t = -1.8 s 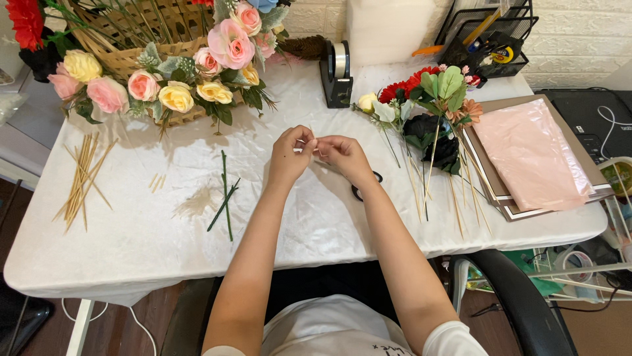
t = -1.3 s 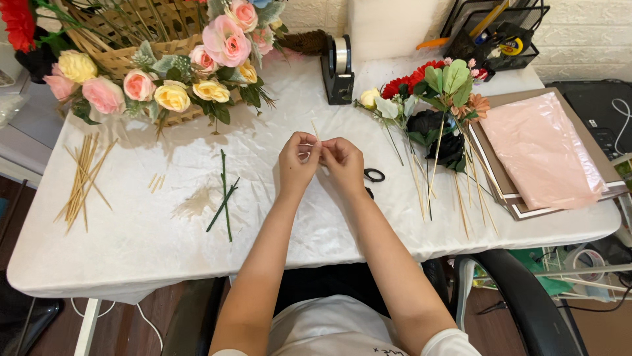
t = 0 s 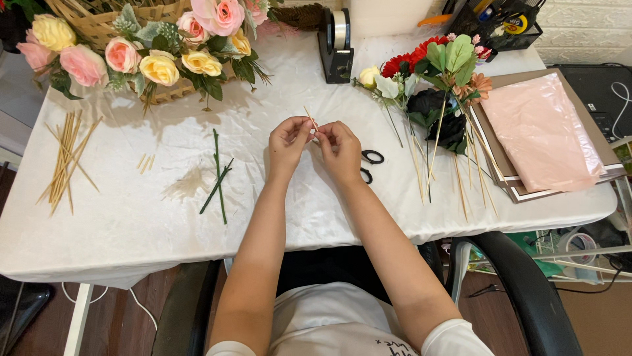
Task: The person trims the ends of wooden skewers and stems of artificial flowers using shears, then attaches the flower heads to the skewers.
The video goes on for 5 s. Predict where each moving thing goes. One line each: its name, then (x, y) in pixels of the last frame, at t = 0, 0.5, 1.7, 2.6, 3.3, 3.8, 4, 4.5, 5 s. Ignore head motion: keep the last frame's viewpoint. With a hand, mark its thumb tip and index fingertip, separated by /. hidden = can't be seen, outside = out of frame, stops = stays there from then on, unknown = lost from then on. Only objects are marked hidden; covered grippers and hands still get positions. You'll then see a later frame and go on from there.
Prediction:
single wooden skewer: (313, 123) (314, 131) (317, 133) (316, 132) (324, 124) (292, 137) (288, 139) (287, 136) (210, 139)
left hand: (310, 122)/(313, 120) (317, 123)/(312, 123) (318, 117)/(316, 113) (319, 118)/(312, 121) (241, 121)/(233, 120) (195, 177)/(191, 176) (199, 181)/(196, 178) (248, 137)/(237, 131) (252, 136)/(250, 128)
right hand: (316, 133)/(318, 134) (317, 133)/(322, 134) (316, 138)/(313, 132) (314, 136)/(318, 134) (322, 127)/(324, 112) (292, 131)/(288, 124) (288, 134)/(284, 128) (285, 131)/(282, 124) (288, 118)/(270, 107)

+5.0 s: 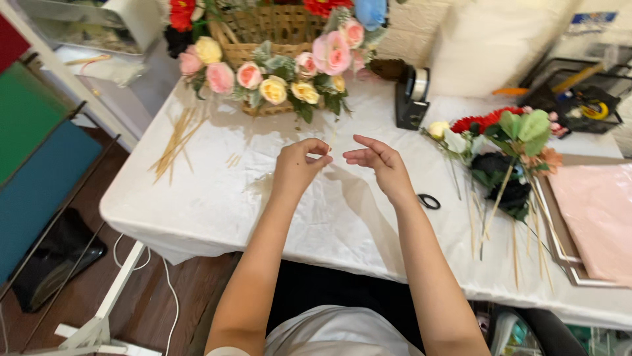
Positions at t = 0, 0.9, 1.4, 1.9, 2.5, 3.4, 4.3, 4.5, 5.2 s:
single wooden skewer: (291, 155) (185, 136) (197, 140) (197, 140) hidden hidden hidden hidden hidden
bunch of wooden skewers: (176, 143) (176, 143) (176, 143) (176, 143) (231, 148) (241, 155) hidden hidden (256, 155)
left hand: (330, 160)/(330, 153) (173, 150)/(171, 149) (184, 150)/(178, 151) (280, 191)/(279, 186) (247, 163)/(223, 142) (234, 175)/(230, 166) (255, 149)/(243, 135) (268, 139)/(261, 126) (266, 146)/(266, 136)
right hand: (366, 152)/(352, 140) (273, 157)/(260, 154) (254, 162)/(245, 162) (289, 187)/(288, 183) (294, 201)/(294, 182) (275, 181)/(269, 169) (266, 190)/(264, 166) (290, 220)/(281, 200) (293, 254)/(292, 218)

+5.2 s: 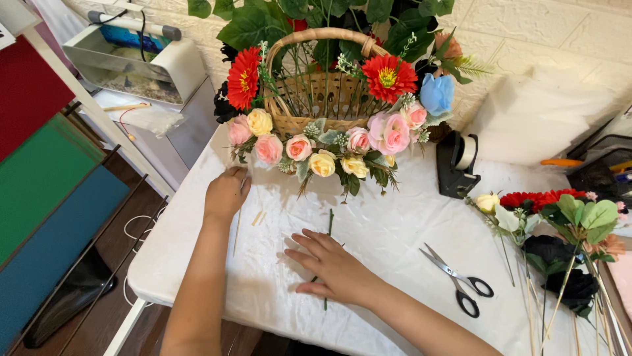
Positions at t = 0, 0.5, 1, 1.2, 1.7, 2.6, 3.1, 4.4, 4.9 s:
bunch of wooden skewers: (240, 193) (180, 184) stops
long green stem: (329, 247) (329, 247) (262, 200) (259, 200) (275, 181) (260, 203) stops
black-handled scissors: (455, 277) (455, 277) (385, 196) (395, 193) (422, 200) (428, 201) stops
yellow rosebud on stem: (487, 203) (487, 203) (487, 203) (487, 203) (487, 203) (354, 126) (330, 131) (338, 130) (338, 130)
red gerbera on skewer: (523, 201) (523, 201) (523, 201) (523, 201) (523, 201) (523, 201) (523, 201) (410, 93) (369, 113)
left hand: (247, 179)/(245, 170) (273, 212)/(265, 201) (257, 219)/(258, 191) (258, 213)/(255, 192) (283, 207)/(271, 184) (360, 168)/(360, 160) (345, 163)/(338, 159) (368, 166)/(367, 161) (365, 156)/(373, 151)
right hand: (296, 289)/(288, 252) (327, 257)/(319, 211) (383, 213)/(384, 190) (390, 210)/(393, 195) (406, 219)/(417, 201) (362, 183)/(359, 180) (396, 167)/(399, 163) (413, 152)/(410, 148) (367, 173)/(367, 171)

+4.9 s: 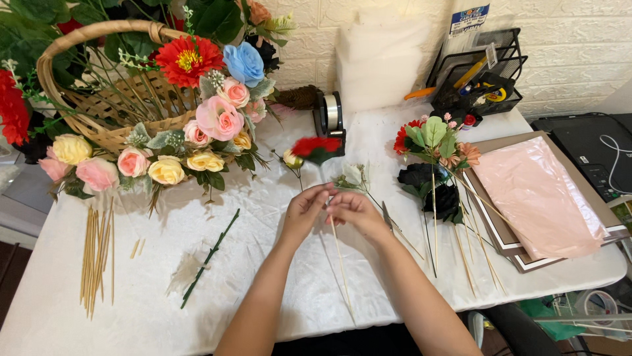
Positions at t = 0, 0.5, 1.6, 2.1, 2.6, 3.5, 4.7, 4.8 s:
black-handled scissors: (388, 220) (391, 238) (354, 258) (350, 257) (353, 265) (347, 260) (344, 268) (344, 266)
red gerbera on skewer: (316, 148) (303, 147) (259, 122) (248, 131) (267, 116) (309, 93) (313, 103) (327, 100)
left hand: (322, 190)/(332, 181) (322, 190)/(321, 186) (297, 170)/(293, 183) (289, 176)/(288, 187) (308, 196)/(307, 184) (336, 237)/(329, 216) (335, 253)/(333, 238) (335, 253)/(335, 240)
right hand: (328, 207)/(329, 204) (384, 242)/(391, 239) (368, 276)/(359, 254) (365, 276)/(356, 257) (358, 285)/(351, 263) (340, 279)/(345, 250) (334, 287)/(349, 253) (338, 284)/(349, 254)

